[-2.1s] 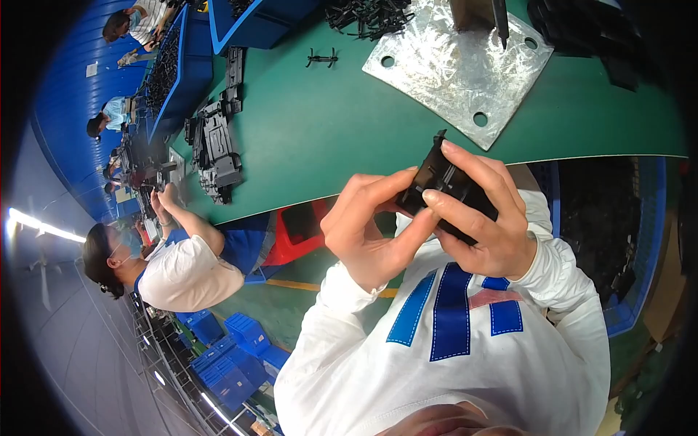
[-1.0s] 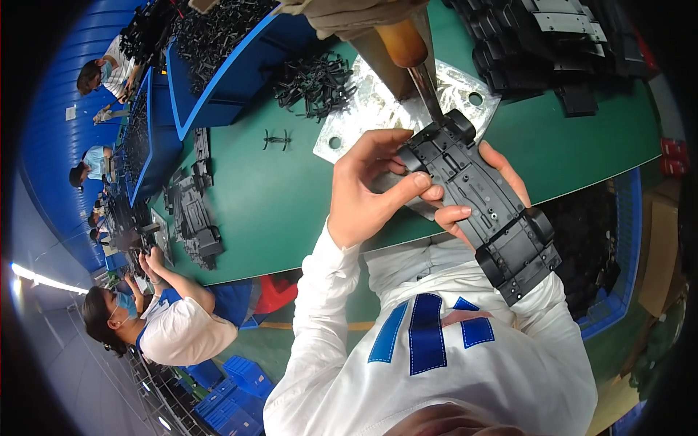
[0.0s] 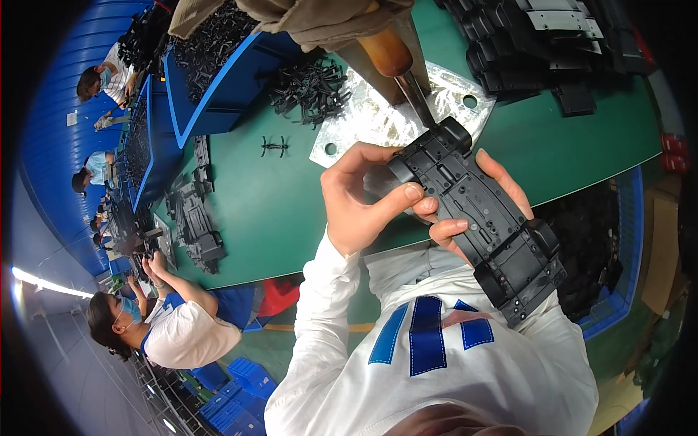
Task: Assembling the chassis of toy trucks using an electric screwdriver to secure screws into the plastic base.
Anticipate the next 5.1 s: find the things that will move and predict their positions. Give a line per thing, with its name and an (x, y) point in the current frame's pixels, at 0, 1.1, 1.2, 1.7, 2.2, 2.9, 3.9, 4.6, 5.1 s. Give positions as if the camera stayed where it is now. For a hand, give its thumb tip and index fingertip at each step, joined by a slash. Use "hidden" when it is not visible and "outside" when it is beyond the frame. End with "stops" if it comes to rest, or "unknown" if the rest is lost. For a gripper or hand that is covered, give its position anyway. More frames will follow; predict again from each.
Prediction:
black plastic toy truck chassis: (477, 215) (476, 215) (476, 215) (476, 215) (475, 215) (474, 215) (492, 202) stops
left hand: (416, 189)/(399, 157) (413, 187)/(398, 158) (413, 188)/(398, 157) (413, 189)/(398, 158) (412, 188)/(397, 157) (410, 188)/(396, 157) (427, 170)/(416, 138) unknown

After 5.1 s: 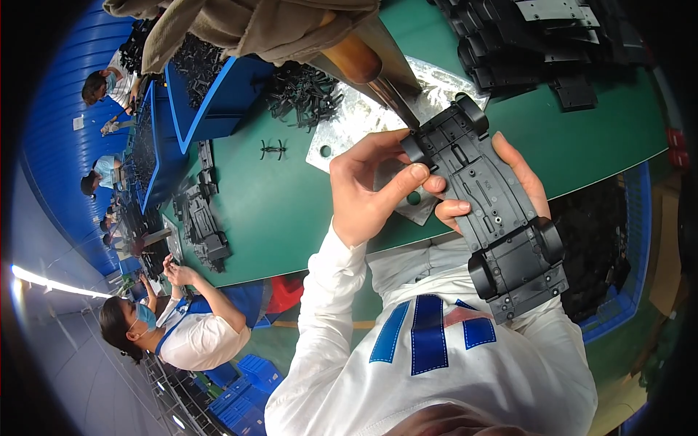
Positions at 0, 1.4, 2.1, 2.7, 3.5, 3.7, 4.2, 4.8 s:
black plastic toy truck chassis: (486, 201) (485, 201) (485, 202) (487, 204) (470, 197) (457, 198) (452, 195) (442, 191)
left hand: (417, 167)/(408, 137) (418, 166)/(409, 136) (422, 168)/(411, 138) (416, 166)/(411, 137) (411, 164)/(400, 138) (402, 168)/(391, 139) (398, 166)/(386, 134) (384, 161)/(375, 137)

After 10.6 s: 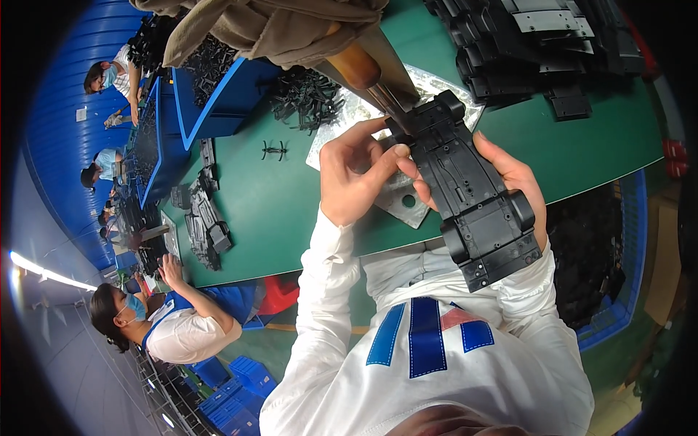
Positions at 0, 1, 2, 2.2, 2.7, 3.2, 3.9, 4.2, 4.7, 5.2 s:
black plastic toy truck chassis: (462, 183) (462, 183) (460, 183) (460, 183) (461, 182) (461, 183) (459, 188) (450, 227) (367, 290) (319, 312)
right hand: (482, 135)/(421, 144) (482, 131)/(422, 141) (483, 130)/(421, 141) (482, 132)/(422, 143) (481, 134)/(423, 142) (482, 134)/(422, 142) (480, 143)/(424, 152) (472, 183)/(433, 176) (404, 304)/(409, 234) (367, 320)/(364, 249)

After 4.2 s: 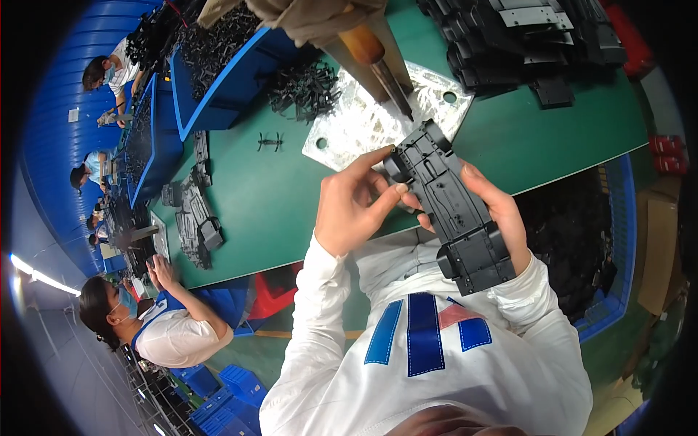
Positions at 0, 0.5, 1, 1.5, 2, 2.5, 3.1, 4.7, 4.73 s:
black plastic toy truck chassis: (448, 203) (383, 251) (347, 272) (322, 270) (297, 251) (249, 233) (198, 211) (199, 221) (199, 221)
black plastic toy truck chassis: (531, 13) (531, 13) (531, 13) (531, 13) (531, 13) (531, 13) outside (440, 253) (435, 254)
small black plastic axle bracket: (269, 142) (269, 142) (269, 142) (269, 142) (269, 142) (269, 142) (269, 142) (318, 227) (323, 231)
left hand: (396, 189)/(387, 152) (371, 247)/(352, 199) (347, 258)/(315, 214) (328, 256)/(293, 215) (292, 246)/(266, 223) (246, 237)/(221, 216) (182, 213)/(173, 209) (316, 239)/(313, 221) (321, 244)/(317, 225)
right hand: (466, 165)/(428, 161) (404, 285)/(408, 213) (367, 305)/(363, 228) (341, 301)/(331, 225) (313, 264)/(312, 196) (248, 235)/(252, 200) (531, 26)/(547, 3) (442, 216)/(404, 211) (433, 220)/(399, 216)

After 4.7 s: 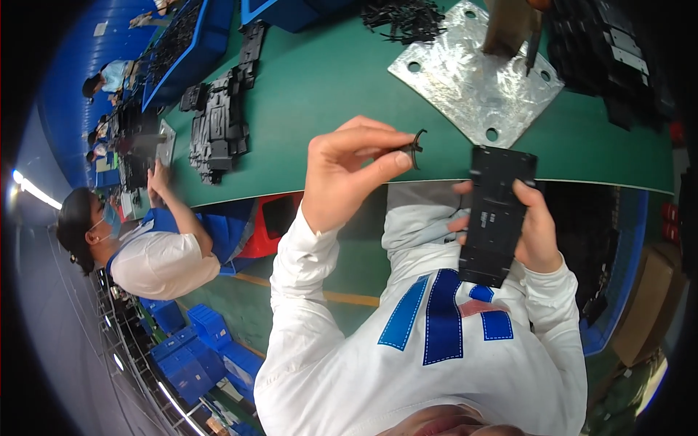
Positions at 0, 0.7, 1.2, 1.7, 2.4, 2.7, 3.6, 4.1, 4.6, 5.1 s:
black plastic toy truck chassis: (495, 216) (467, 223) (472, 224) (474, 224) (477, 216) (481, 213) (489, 233) (491, 239) stops
small black plastic axle bracket: (414, 147) (475, 190) (474, 194) (475, 202) (478, 207) (482, 209) (499, 219) (496, 218) (497, 216) (494, 225)
left hand: (404, 163)/(408, 138) (445, 199)/(459, 189) (443, 202)/(456, 200) (443, 208)/(461, 207) (445, 210)/(462, 215) (445, 216)/(467, 216) (456, 227)/(483, 225) (462, 234)/(469, 209) (463, 238)/(470, 203) (460, 235)/(462, 212)
right hand: (516, 176)/(474, 165) (461, 218)/(469, 158) (468, 222)/(470, 165) (474, 219)/(478, 166) (478, 226)/(491, 163) (477, 230)/(494, 176) (501, 199)/(504, 206) (511, 202)/(512, 210) (509, 202)/(514, 211) (503, 218)/(515, 215)

